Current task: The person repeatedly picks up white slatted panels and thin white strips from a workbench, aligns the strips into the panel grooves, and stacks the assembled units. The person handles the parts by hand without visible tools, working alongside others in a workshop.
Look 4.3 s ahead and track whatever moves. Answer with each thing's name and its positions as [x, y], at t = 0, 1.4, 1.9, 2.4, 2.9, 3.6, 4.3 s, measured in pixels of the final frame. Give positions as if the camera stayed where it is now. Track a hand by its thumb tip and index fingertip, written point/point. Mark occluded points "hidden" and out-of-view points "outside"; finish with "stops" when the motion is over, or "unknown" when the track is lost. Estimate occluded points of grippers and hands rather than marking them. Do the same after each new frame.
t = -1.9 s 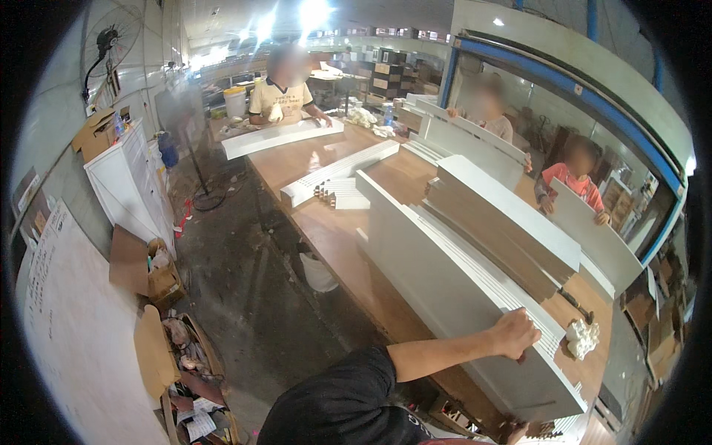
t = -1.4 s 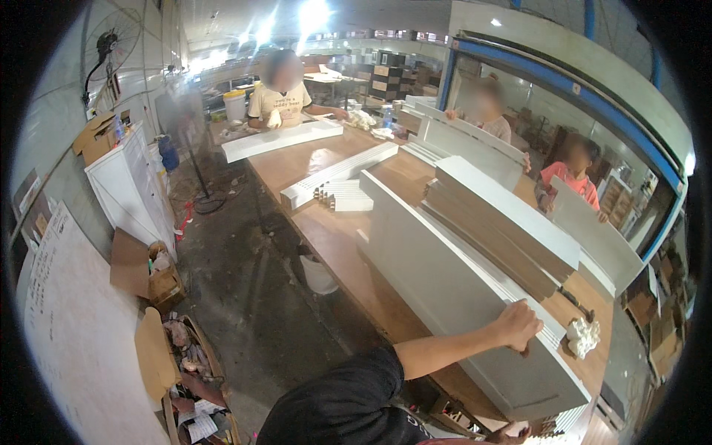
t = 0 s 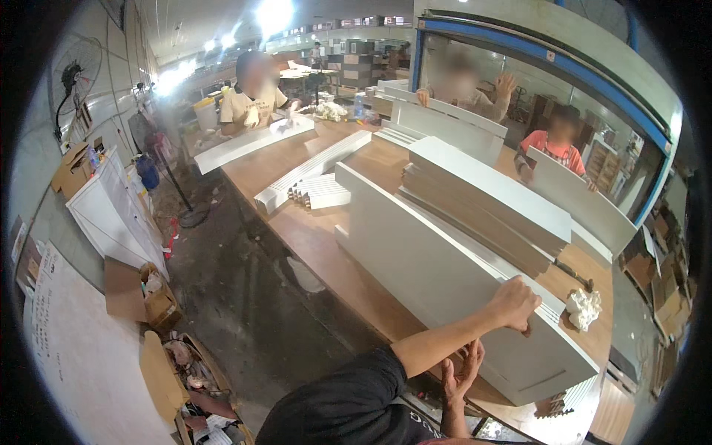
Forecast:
white framed wooden panel: [445, 284] [445, 281] [499, 338] [519, 336] [507, 342] [483, 376] [454, 299]
left hand: [525, 334]/[524, 309] [527, 333]/[526, 309] [510, 321]/[513, 297] [507, 317]/[514, 294] [500, 358]/[511, 336] [468, 352]/[482, 332] [431, 272]/[444, 251]
right hand: [445, 360]/[475, 336] [435, 366]/[467, 341] [488, 394]/[506, 390] [522, 391]/[532, 388] [529, 376]/[543, 359] [512, 430]/[510, 425] [497, 324]/[510, 312]

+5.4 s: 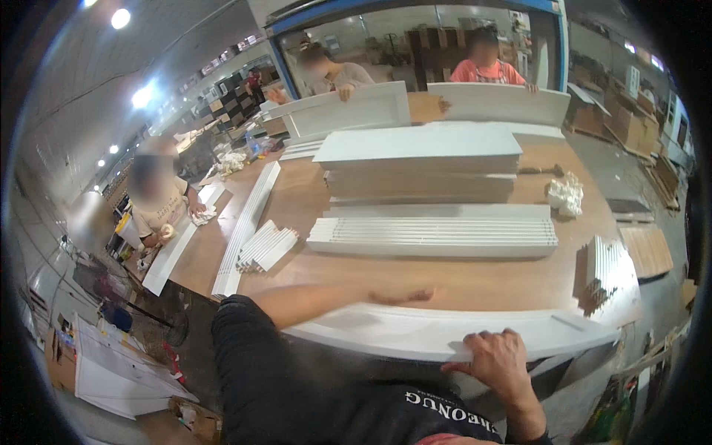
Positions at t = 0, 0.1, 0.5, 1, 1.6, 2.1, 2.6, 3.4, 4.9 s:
white framed wooden panel: [428, 332] [415, 326] [426, 289] [423, 273] [479, 256] [464, 273] [435, 345] [394, 257] [381, 292]
left hand: [424, 316]/[432, 292] [414, 334]/[441, 303] [396, 284]/[399, 262] [404, 278]/[387, 252] [425, 254]/[415, 223] [440, 272]/[449, 242] [406, 363]/[411, 331] [420, 252]/[389, 208] [335, 284]/[332, 275]
right hand: [445, 366]/[476, 346] [446, 355]/[476, 337] [545, 285]/[588, 266] [554, 281]/[577, 259] [542, 280]/[559, 256] [535, 322]/[547, 308] [487, 388]/[473, 382] [475, 308]/[460, 308] [541, 288]/[544, 264]

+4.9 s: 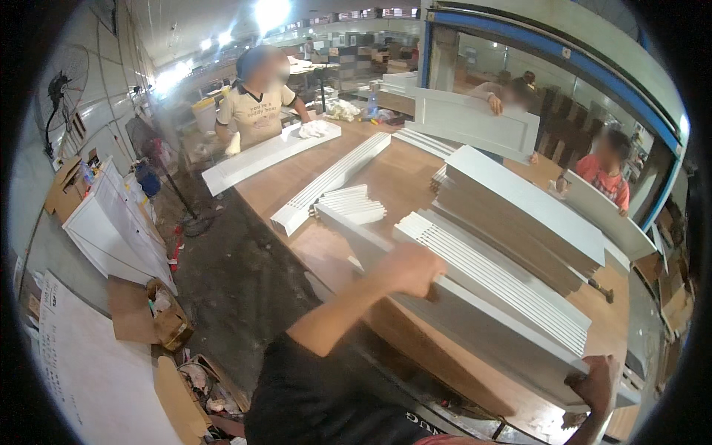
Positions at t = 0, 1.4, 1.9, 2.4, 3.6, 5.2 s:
white framed wooden panel: [456, 317] [473, 317] [473, 317] [475, 314] [471, 305] [475, 313]
left hand: [423, 287]/[425, 278] [459, 301]/[454, 283] [457, 303]/[453, 284] [462, 306]/[455, 282] [539, 402]/[569, 367] outside/[562, 444]
right hand: [566, 383]/[578, 365] [558, 384]/[572, 371] [557, 383]/[574, 369] [557, 382]/[575, 367] [563, 373]/[580, 360] [561, 369]/[579, 352]

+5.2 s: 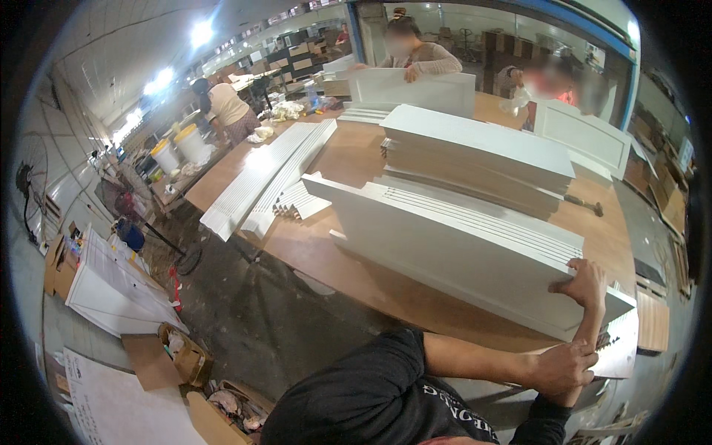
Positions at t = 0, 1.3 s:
left hand: [578, 383]/[580, 372] [434, 434]/[590, 433]

